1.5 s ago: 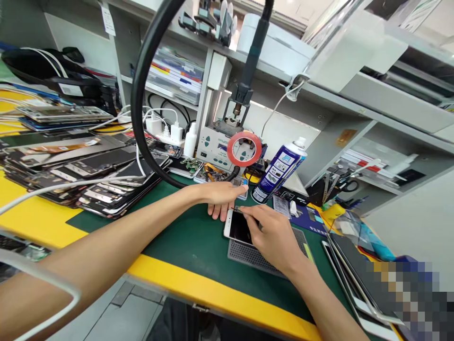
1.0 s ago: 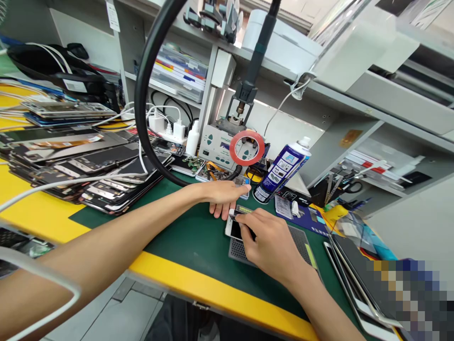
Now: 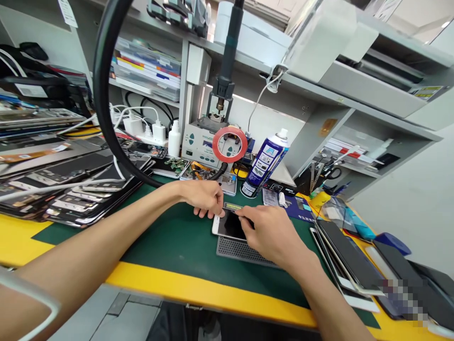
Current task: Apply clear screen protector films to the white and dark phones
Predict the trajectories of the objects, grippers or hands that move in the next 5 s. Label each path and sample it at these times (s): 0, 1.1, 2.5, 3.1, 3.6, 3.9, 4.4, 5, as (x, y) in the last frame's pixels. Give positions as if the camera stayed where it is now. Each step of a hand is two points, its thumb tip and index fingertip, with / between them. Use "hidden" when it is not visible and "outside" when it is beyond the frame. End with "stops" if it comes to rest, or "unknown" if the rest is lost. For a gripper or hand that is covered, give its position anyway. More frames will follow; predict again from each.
black squeegee card with gray edge: (235, 212) (250, 215) (252, 218) (255, 225) (256, 225) (252, 219) (255, 228) (255, 223)
right hand: (244, 219)/(235, 218) (255, 216)/(253, 220) (260, 215)/(245, 209) (262, 223)/(248, 215) (261, 223)/(248, 215) (256, 218)/(248, 211) (259, 227)/(250, 218) (261, 222)/(251, 214)

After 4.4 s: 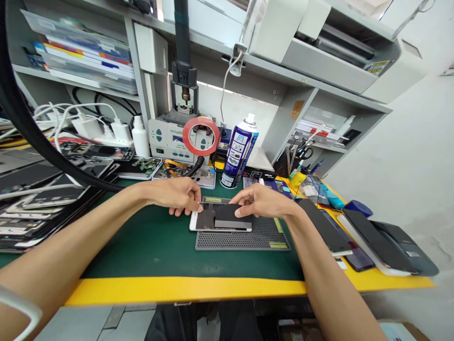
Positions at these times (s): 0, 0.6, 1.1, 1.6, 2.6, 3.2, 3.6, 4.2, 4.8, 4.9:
black squeegee card with gray edge: (233, 217) (233, 212) (232, 217) (237, 210) (233, 211) (220, 216) (218, 216) (215, 217) (211, 215) (211, 214)
left hand: (205, 210)/(197, 209) (205, 212)/(197, 209) (205, 211)/(197, 209) (205, 211)/(196, 209) (201, 209)/(197, 209) (196, 206)/(197, 208) (199, 207)/(198, 208) (199, 206)/(199, 207) (193, 207)/(197, 208) (193, 207)/(198, 208)
right hand: (236, 215)/(229, 208) (237, 210)/(230, 204) (237, 215)/(228, 208) (241, 210)/(245, 205) (238, 211)/(243, 206) (224, 214)/(225, 213) (222, 214)/(218, 214) (219, 215)/(212, 213) (214, 209)/(204, 209) (213, 210)/(203, 210)

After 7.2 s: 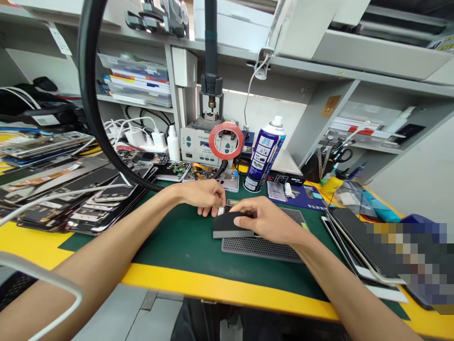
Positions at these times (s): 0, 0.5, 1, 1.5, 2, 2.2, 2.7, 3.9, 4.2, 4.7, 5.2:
black squeegee card with gray edge: (232, 225) (240, 219) (238, 218) (247, 222) (238, 222) (235, 220) (230, 222) (233, 226) (241, 218) (238, 220) (236, 220)
right hand: (236, 218)/(229, 219) (241, 220)/(249, 215) (242, 218)/(248, 214) (248, 219)/(257, 216) (239, 219)/(245, 218) (236, 219)/(236, 218) (233, 220)/(223, 216) (235, 220)/(224, 217) (242, 215)/(241, 213) (241, 217)/(242, 214) (239, 218)/(242, 216)

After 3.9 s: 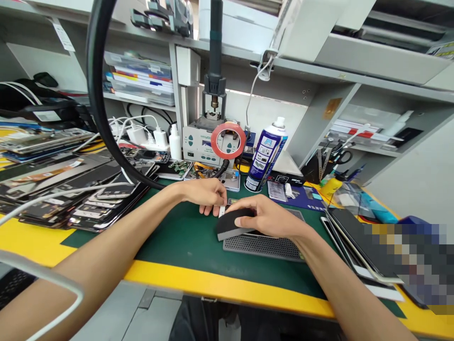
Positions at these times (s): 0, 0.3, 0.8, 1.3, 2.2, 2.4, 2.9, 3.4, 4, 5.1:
black squeegee card with gray edge: (235, 224) (243, 217) (240, 219) (238, 219) (264, 194) (263, 195) (240, 222) (234, 214) (257, 203) (249, 197)
left hand: (220, 206)/(224, 210) (223, 206)/(224, 210) (222, 207)/(224, 210) (221, 207)/(225, 209) (227, 209)/(225, 209) (228, 207)/(225, 209) (221, 206)/(223, 209) (221, 205)/(223, 208) (220, 206)/(222, 210) (242, 188)/(222, 209)
right hand: (238, 219)/(226, 215) (244, 214)/(243, 212) (243, 216)/(244, 213) (241, 217)/(243, 215) (264, 192)/(264, 191) (268, 195)/(267, 197) (255, 228)/(255, 234) (248, 218)/(247, 226) (254, 206)/(249, 205) (252, 200)/(239, 195)

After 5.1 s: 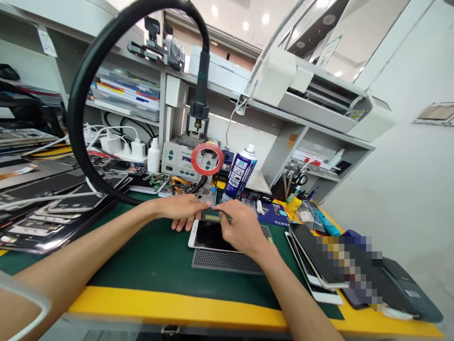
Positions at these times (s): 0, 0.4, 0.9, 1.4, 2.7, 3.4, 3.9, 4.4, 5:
black squeegee card with gray edge: (222, 213) (230, 235) (241, 230) (252, 225) (230, 231) (230, 227) (234, 240) (236, 225) (234, 237)
left hand: (215, 204)/(195, 225) (212, 228)/(198, 224) (209, 234)/(198, 223) stops
right hand: (224, 216)/(212, 211) (235, 234)/(235, 236) (239, 230)/(251, 224) (249, 226)/(260, 220) (233, 232)/(222, 232) (232, 228)/(224, 227) (236, 241)/(225, 239) (236, 227)/(231, 222) (232, 238)/(233, 232)

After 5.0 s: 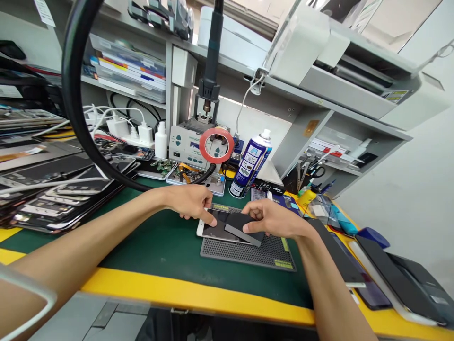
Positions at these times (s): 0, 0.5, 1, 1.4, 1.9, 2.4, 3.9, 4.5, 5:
white smartphone: (227, 226) (227, 226) (227, 226) (227, 226) (227, 226) (227, 226) (227, 226) (232, 227) (233, 198)
black squeegee card with gray edge: (244, 228) (250, 220) (243, 224) (219, 223) (230, 222) (261, 235) (275, 222) (273, 224) hidden
left hand: (217, 226)/(206, 212) (216, 224)/(206, 212) (219, 221)/(207, 213) (229, 191)/(205, 217) unknown
right hand: (242, 230)/(243, 223) (247, 216)/(263, 215) (239, 220)/(254, 234) (218, 222)/(227, 231) (224, 220)/(237, 232) (256, 223)/(263, 232) (267, 218)/(279, 224) (264, 208)/(263, 210) (252, 216)/(251, 215)

